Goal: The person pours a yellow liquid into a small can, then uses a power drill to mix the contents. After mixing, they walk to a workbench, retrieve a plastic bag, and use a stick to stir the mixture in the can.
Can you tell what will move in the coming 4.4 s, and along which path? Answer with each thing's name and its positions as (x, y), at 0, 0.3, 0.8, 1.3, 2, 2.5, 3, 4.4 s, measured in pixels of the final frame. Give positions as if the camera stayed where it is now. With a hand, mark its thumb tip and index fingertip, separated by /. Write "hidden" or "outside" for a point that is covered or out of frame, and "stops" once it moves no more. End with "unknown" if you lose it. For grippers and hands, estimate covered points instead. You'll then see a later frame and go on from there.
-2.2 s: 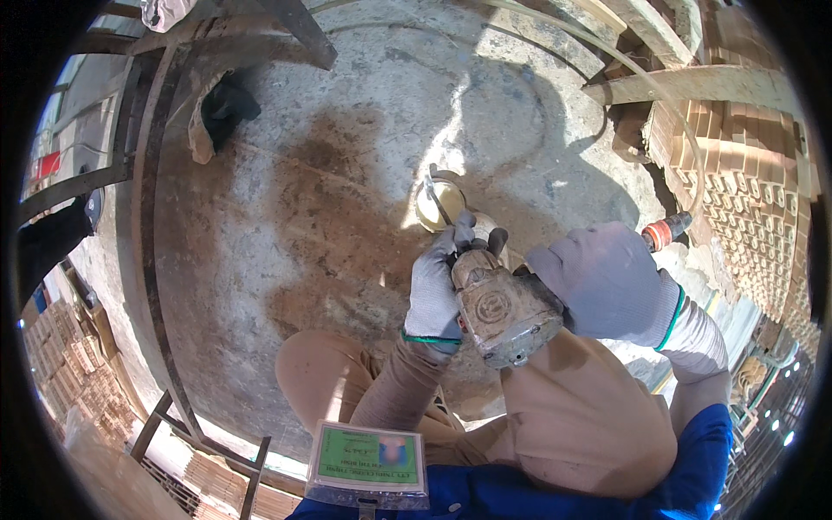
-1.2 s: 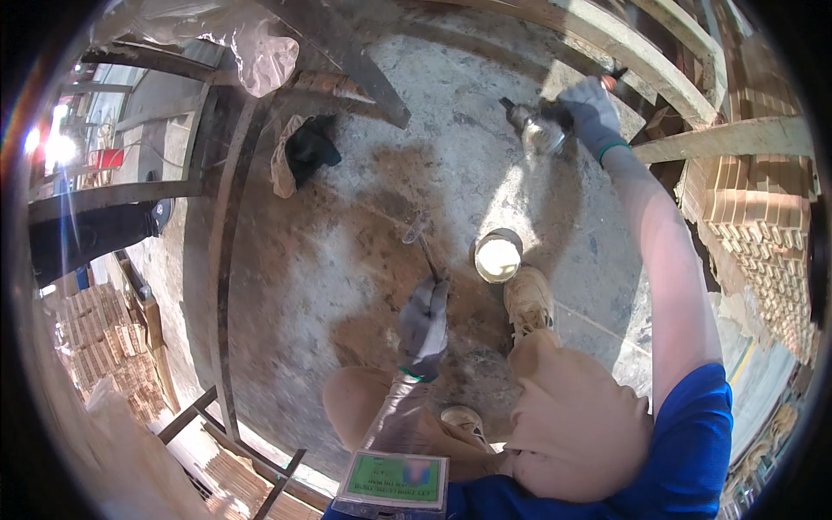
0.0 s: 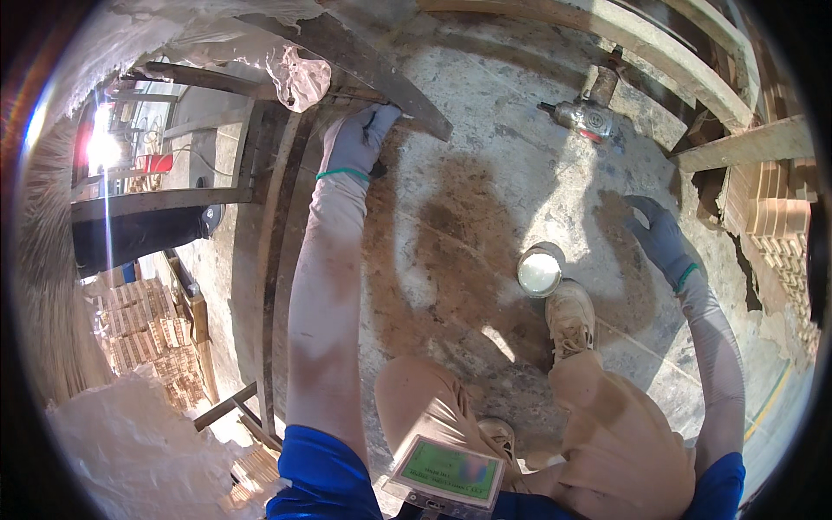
left hand: (374, 107)/(377, 100) (418, 196)/(422, 194) (559, 316)/(561, 308) (542, 331)/(546, 319) unknown
right hand: (630, 221)/(631, 199) (624, 233)/(620, 220) (563, 298)/(559, 293) (584, 299)/(560, 308) unknown

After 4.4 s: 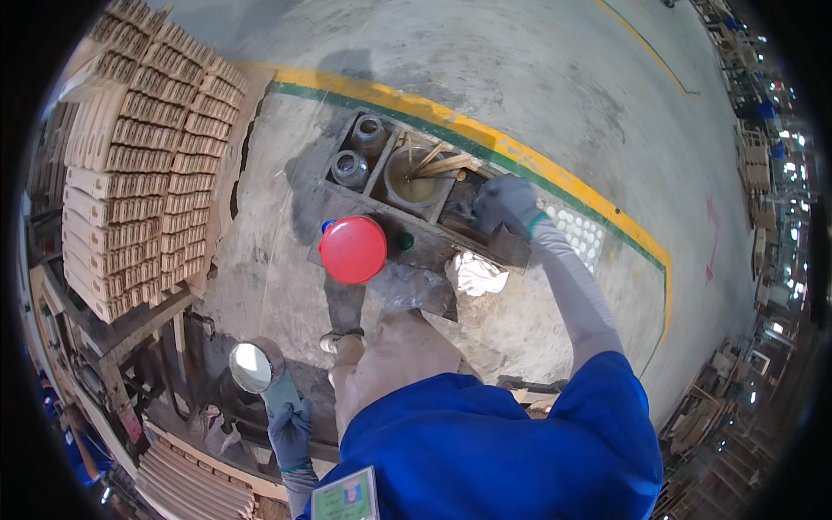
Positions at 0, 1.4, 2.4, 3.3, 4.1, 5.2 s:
small metal can: (255, 365) (250, 424) (300, 511) (365, 509) outside outside
green sandpaper piece: (279, 393) (282, 447) outside outside outside outside
small clear plastic bag: hidden (555, 175) hidden outside outside outside
left hand: (286, 409)/(277, 389) (293, 450)/(281, 435) (334, 513)/(318, 507) (388, 514)/(392, 517) outside outside
right hand: (488, 203)/(487, 200) (567, 157)/(557, 156) (227, 275)/(244, 282) outside stops

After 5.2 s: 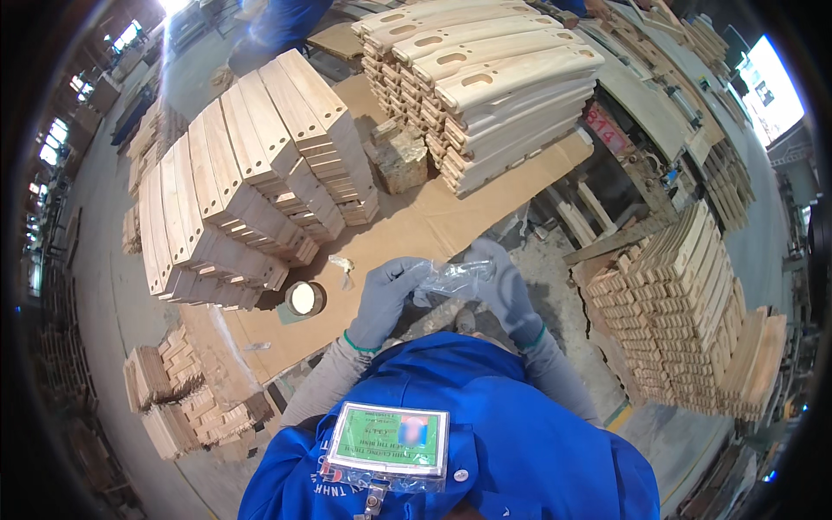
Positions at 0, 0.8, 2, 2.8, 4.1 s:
small clear plastic bag: (455, 279) (468, 283) (472, 293) (468, 290) (501, 288)
left hand: (421, 269)/(427, 264) (435, 276)/(435, 269) (422, 259)/(427, 261) (407, 261)/(411, 251) (457, 278)/(474, 288)
right hand: (478, 269)/(472, 257) (496, 268)/(485, 265) (501, 291)/(496, 293) (494, 302)/(485, 298) (512, 284)/(485, 280)

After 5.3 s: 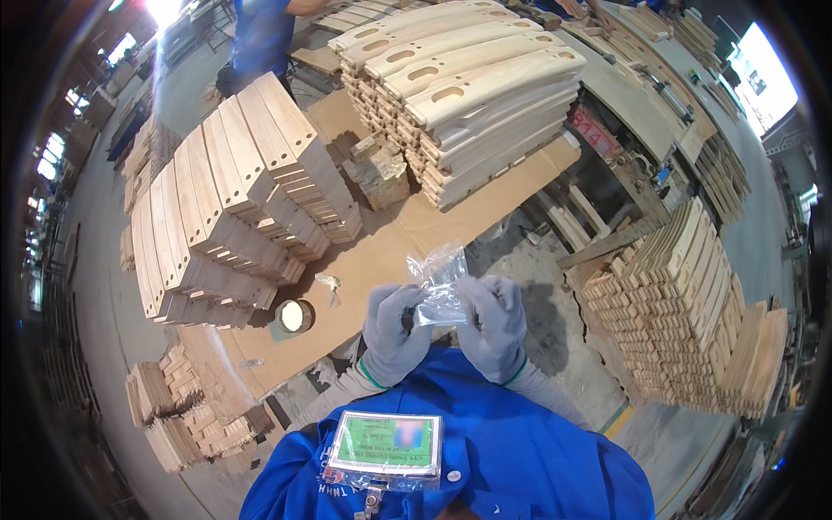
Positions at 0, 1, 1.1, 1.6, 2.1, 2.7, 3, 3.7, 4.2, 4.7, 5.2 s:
small clear plastic bag: (439, 286) (363, 271) (370, 280) (263, 347) (249, 337) stops
left hand: (421, 309)/(413, 292) (346, 278)/(345, 275) (349, 289)/(350, 287) (261, 365)/(256, 357) (323, 358)/(324, 340) (430, 434)/(440, 423) (404, 462)/(411, 450) (495, 519)/(501, 512) outside outside outside
right hand: (468, 303)/(462, 280) (516, 336)/(527, 314) (502, 342)/(514, 323) (427, 389)/(439, 370) (442, 447)/(457, 440) outside outside outside outside outside outside

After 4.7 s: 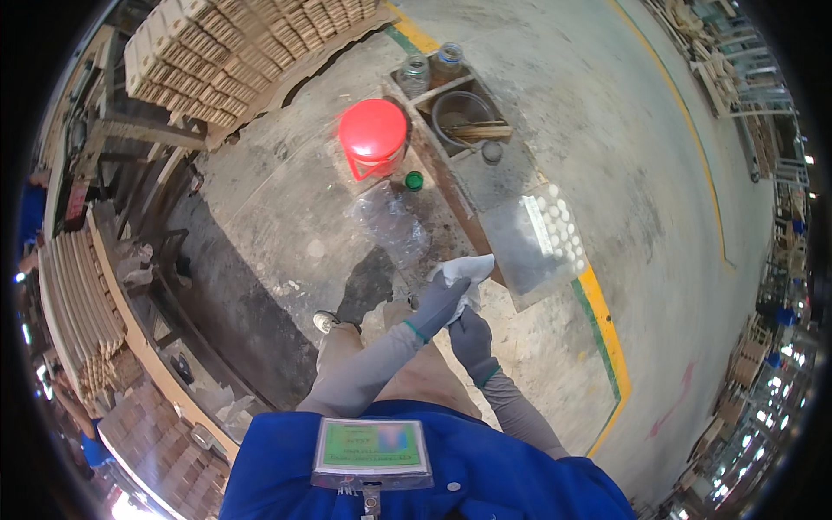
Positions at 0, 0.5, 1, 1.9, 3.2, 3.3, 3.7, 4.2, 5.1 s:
small metal can: (202, 436) (202, 436) (202, 436) (202, 436) (195, 424) (187, 422) (186, 410) (295, 379) (465, 322)
green sandpaper piece: (217, 448) (217, 448) (217, 448) (217, 448) (209, 446) (201, 448) (193, 445) (266, 426) (427, 367)
thin wooden stirring stick: (464, 302) (459, 335) hidden hidden (163, 419) (159, 437) (197, 475) (388, 444) (567, 321)
white rag: (464, 277) (450, 271) (425, 268) (429, 233) stops
left hand: (466, 281)/(463, 268) (452, 262)/(453, 262) (425, 259)/(419, 244) (303, 315)/(302, 303) (214, 438)/(210, 430) (208, 440)/(204, 430) (205, 436)/(202, 423) (281, 413)/(286, 398) (417, 354)/(422, 341)
right hand: (455, 317)/(455, 315) (478, 366)/(471, 359) (447, 363)/(439, 357) (394, 341)/(380, 303) (167, 423)/(166, 418) (159, 437)/(159, 434) (201, 476)/(193, 473) (402, 448)/(401, 444) (586, 333)/(580, 326)

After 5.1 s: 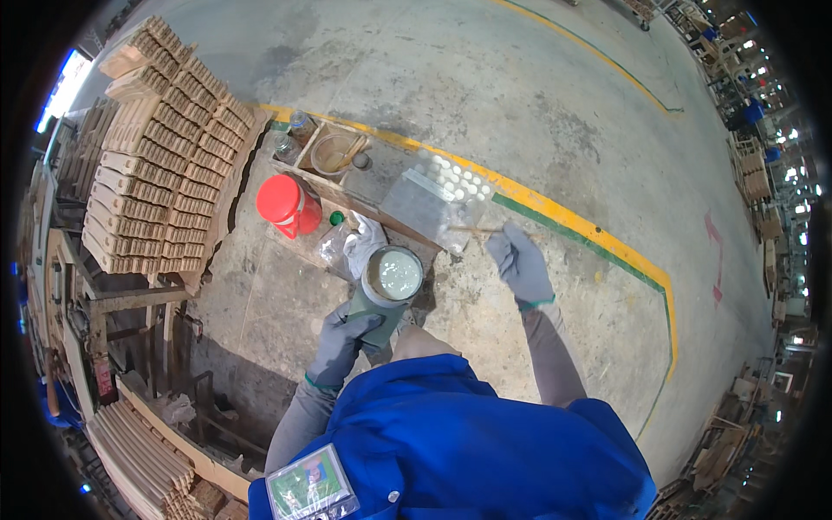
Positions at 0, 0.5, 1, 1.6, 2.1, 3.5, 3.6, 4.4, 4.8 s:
small metal can: (393, 276) (347, 291) (346, 292) (327, 304) (224, 440) outside outside outside outside
green sandpaper piece: (376, 318) (340, 334) (340, 336) (323, 350) (233, 472) outside outside outside outside
thin wooden stirring stick: (486, 230) (493, 210) (491, 209) (495, 200) (227, 399) outside outside outside outside
left hand: (373, 319)/(375, 310) (341, 333)/(342, 323) (341, 336)/(342, 325) (328, 347)/(328, 331) (259, 432)/(257, 416) outside outside outside outside
right hand: (510, 228)/(501, 227) (503, 200)/(502, 199) (502, 205)/(501, 200) (504, 197)/(502, 197) (234, 409)/(222, 409) outside outside outside outside

